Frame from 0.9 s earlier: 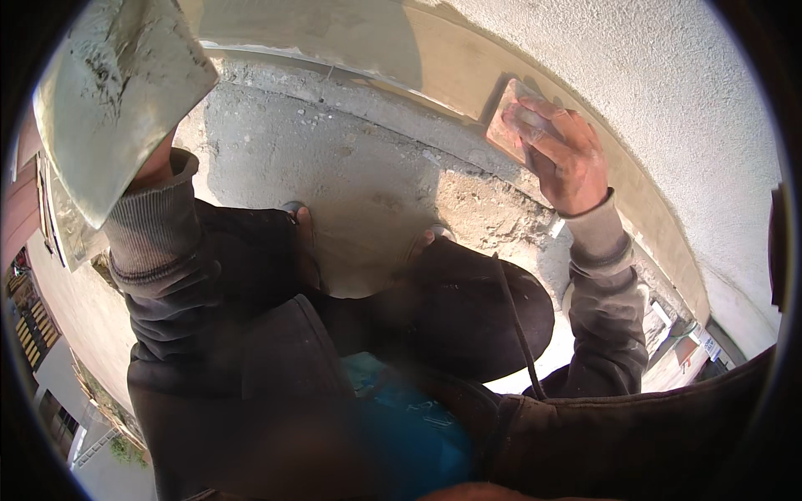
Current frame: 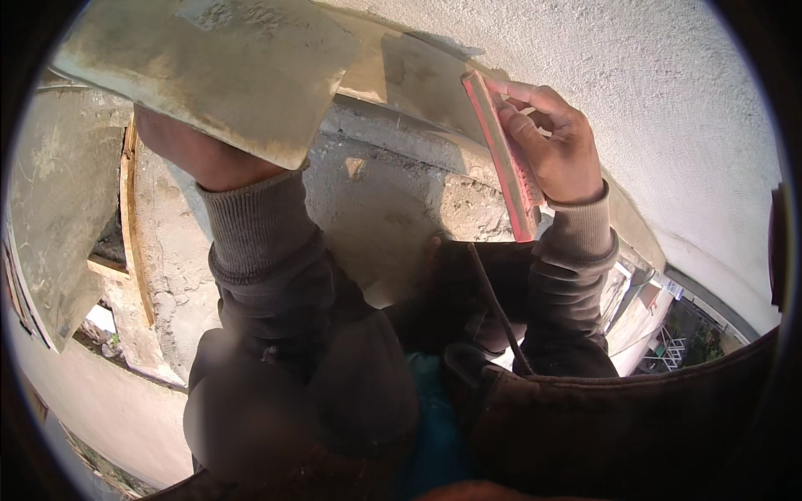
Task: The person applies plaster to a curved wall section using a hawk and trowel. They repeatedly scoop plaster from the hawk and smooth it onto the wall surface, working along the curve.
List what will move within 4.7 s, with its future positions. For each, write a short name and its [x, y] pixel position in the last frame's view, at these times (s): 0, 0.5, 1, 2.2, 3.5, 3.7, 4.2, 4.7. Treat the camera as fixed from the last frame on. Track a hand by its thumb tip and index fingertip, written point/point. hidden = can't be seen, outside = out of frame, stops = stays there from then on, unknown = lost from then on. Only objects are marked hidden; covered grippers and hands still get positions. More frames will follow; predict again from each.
plaster-covered rectangular hawk: [219, 69] [193, 96] [160, 110] [287, 48] [174, 116] [177, 126] [176, 126] [168, 133]
red plastering float: [501, 157] [416, 149] [434, 158] [388, 123] [440, 149] [410, 126] [454, 132] [427, 121]
left hand: [191, 61]/[221, 18] [148, 97]/[175, 53] [122, 111]/[147, 66] [233, 55]/[257, 26] [143, 57]/[128, 32] [152, 71]/[134, 42] [156, 78]/[144, 45] [144, 80]/[136, 47]
right hand: [498, 119]/[481, 93] [421, 119]/[414, 93] [421, 111]/[418, 91] [400, 106]/[374, 42] [445, 127]/[431, 107] [429, 110]/[416, 89] [448, 100]/[447, 80] [437, 103]/[428, 82]

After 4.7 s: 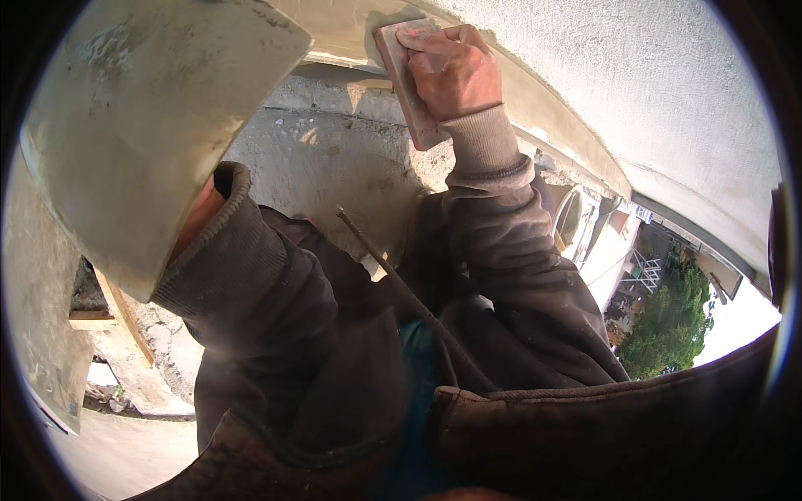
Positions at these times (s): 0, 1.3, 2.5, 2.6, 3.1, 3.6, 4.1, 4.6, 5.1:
plaster-covered rectangular hawk: [148, 125] [195, 2] [609, 179] [610, 154] [611, 179] [522, 116] [513, 113] [585, 134] [615, 186]
red plastering float: [416, 83] [420, 68] [535, 115] [544, 116] [569, 138] [588, 157] [585, 159] [605, 202] [645, 178]
left hand: [120, 56]/[98, 32] outside [612, 148]/[646, 120] [612, 131]/[638, 96] [611, 153]/[598, 108] [540, 73]/[525, 69] [541, 84]/[523, 72] [599, 119]/[602, 101] [618, 183]/[628, 154]
right hand: [424, 64]/[414, 45] [424, 69]/[413, 55] [531, 124]/[526, 119] [545, 120]/[543, 112] [567, 138]/[569, 129] [587, 159]/[588, 150] [583, 159]/[587, 147] [627, 218]/[621, 193] [633, 198]/[633, 179]

